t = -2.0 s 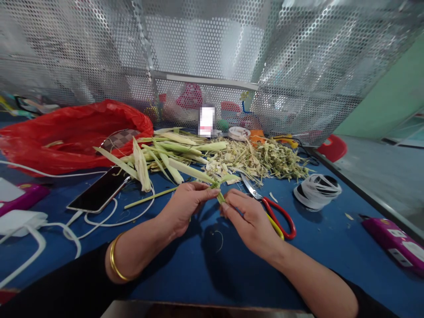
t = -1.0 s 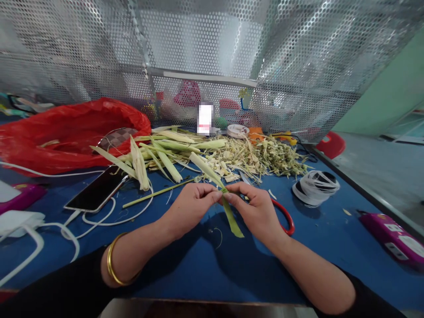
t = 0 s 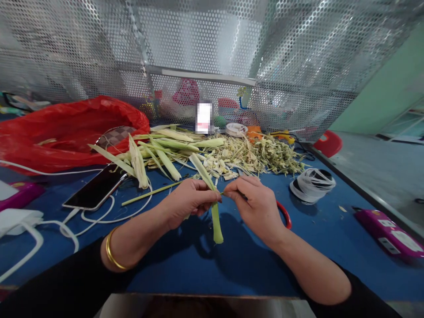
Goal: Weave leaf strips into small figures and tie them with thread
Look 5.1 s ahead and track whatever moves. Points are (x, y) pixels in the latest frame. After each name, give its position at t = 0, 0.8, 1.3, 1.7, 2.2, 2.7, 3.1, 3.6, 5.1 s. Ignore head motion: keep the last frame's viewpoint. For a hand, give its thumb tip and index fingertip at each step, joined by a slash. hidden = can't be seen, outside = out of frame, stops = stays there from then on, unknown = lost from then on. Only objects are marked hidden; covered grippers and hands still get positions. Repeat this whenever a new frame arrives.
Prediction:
woven green leaf strips: (216, 194) (224, 203) (223, 206) (215, 184) (214, 190) (213, 180) (215, 182) (211, 179) (200, 182)
left hand: (222, 198)/(219, 203) (232, 204)/(231, 216) (234, 207)/(230, 219) (217, 176)/(220, 188) (220, 182)/(214, 194) (218, 180)/(212, 174) (217, 183)/(212, 177) (213, 179)/(214, 173) (212, 180)/(196, 191)
right hand: (230, 189)/(227, 198) (221, 193)/(226, 197) (222, 190)/(225, 196) (224, 191)/(226, 201) (221, 198)/(229, 210) (211, 203)/(218, 206) (216, 200)/(219, 216) (214, 199)/(215, 214) (213, 178)/(219, 189)

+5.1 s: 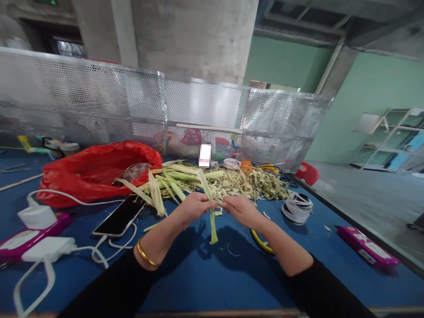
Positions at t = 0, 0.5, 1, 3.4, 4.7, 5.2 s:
woven green leaf strips: (213, 206) (213, 208) (224, 216) (213, 206) (222, 205) (215, 198)
left hand: (223, 203)/(211, 213) (224, 207)/(219, 215) (232, 221)/(217, 228) (221, 201)/(220, 206) (225, 205)/(224, 203) unknown
right hand: (222, 202)/(227, 212) (224, 199)/(224, 208) (221, 206)/(222, 208) (212, 226)/(206, 225) (223, 200)/(227, 204) (227, 204)/(219, 192)

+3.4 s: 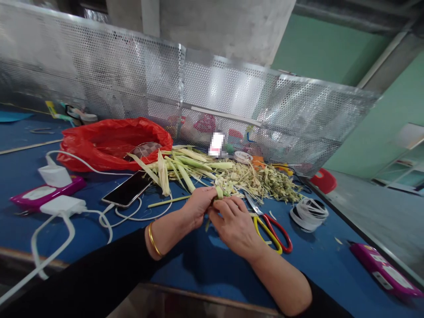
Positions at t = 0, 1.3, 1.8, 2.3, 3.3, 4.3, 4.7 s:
woven green leaf strips: (218, 194) (227, 195) (221, 187) (221, 191) (227, 194) stops
right hand: (213, 214)/(208, 212) (230, 190)/(233, 195) (233, 195)/(227, 182) (226, 200)/(220, 196) (233, 191)/(240, 201) (236, 191)/(241, 201) (236, 201)/(241, 208)

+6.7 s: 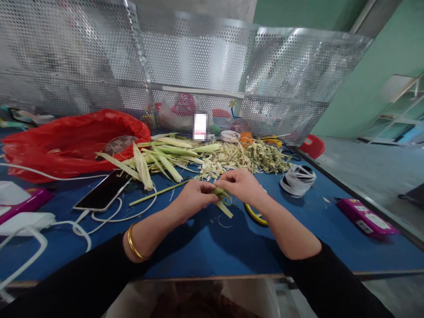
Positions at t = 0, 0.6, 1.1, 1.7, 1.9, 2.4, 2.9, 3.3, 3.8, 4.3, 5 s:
woven green leaf strips: (219, 193) (224, 201) (223, 201) (217, 194) (217, 192) (209, 184) (204, 178) (204, 182) (200, 181) (209, 176) (211, 176)
left hand: (220, 199)/(222, 199) (228, 206)/(222, 212) (231, 204)/(230, 212) (225, 197)/(223, 202) (223, 193)/(222, 200) (216, 181)/(215, 185) (218, 177)/(214, 185) (211, 173)/(211, 179) (207, 172)/(206, 178) (214, 175)/(204, 184) (215, 177)/(204, 186)
right hand: (216, 183)/(223, 191) (222, 172)/(224, 177) (222, 170)/(223, 175) (223, 170)/(225, 175) (224, 169)/(226, 172) (232, 162)/(233, 162) (203, 186)/(202, 199) (202, 191)/(202, 208) (204, 194)/(207, 205) (211, 182)/(215, 190) (218, 169)/(219, 184)

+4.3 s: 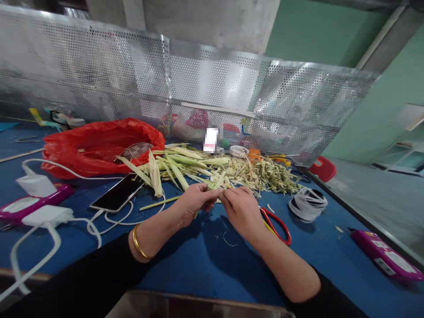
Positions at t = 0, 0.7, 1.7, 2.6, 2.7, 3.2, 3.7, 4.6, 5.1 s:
woven green leaf strips: (218, 189) (221, 189) (223, 199) (228, 213) (228, 211) (216, 189) (218, 192) (215, 188) (218, 193)
left hand: (224, 189)/(213, 197) (226, 191)/(213, 199) (230, 200)/(223, 210) (239, 218)/(235, 229) (239, 212)/(235, 225) (224, 189)/(226, 190) (226, 190)/(227, 194) (224, 191)/(221, 194) (226, 193)/(217, 199)
right hand: (220, 195)/(222, 204) (228, 184)/(228, 199) (233, 183)/(230, 191) (224, 190)/(230, 202) (227, 186)/(229, 198) (215, 200)/(216, 207) (217, 198)/(219, 212) (227, 192)/(225, 190) (223, 199)/(224, 208)

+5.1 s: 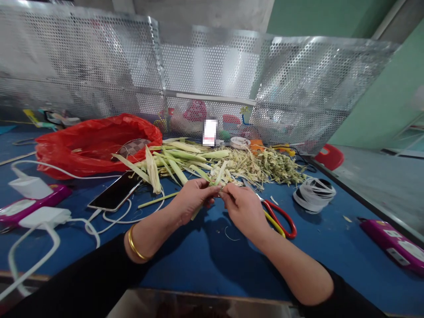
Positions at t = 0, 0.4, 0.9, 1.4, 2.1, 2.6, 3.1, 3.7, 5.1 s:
woven green leaf strips: (218, 187) (216, 187) (214, 182) (214, 187) (223, 198) (224, 199) (225, 203) (228, 208) (217, 184)
left hand: (226, 187)/(217, 193) (225, 188)/(217, 192) (216, 175)/(213, 186) (221, 181)/(214, 186) (230, 197)/(219, 210) (230, 198)/(216, 209) (231, 197)/(221, 209) (235, 210)/(229, 217) (224, 186)/(225, 187)
right hand: (223, 193)/(225, 203) (225, 194)/(228, 205) (224, 193)/(230, 206) (219, 196)/(224, 208) (227, 184)/(232, 195) (227, 183)/(230, 191) (234, 176)/(232, 176) (225, 186)/(225, 196) (242, 183)/(238, 188)

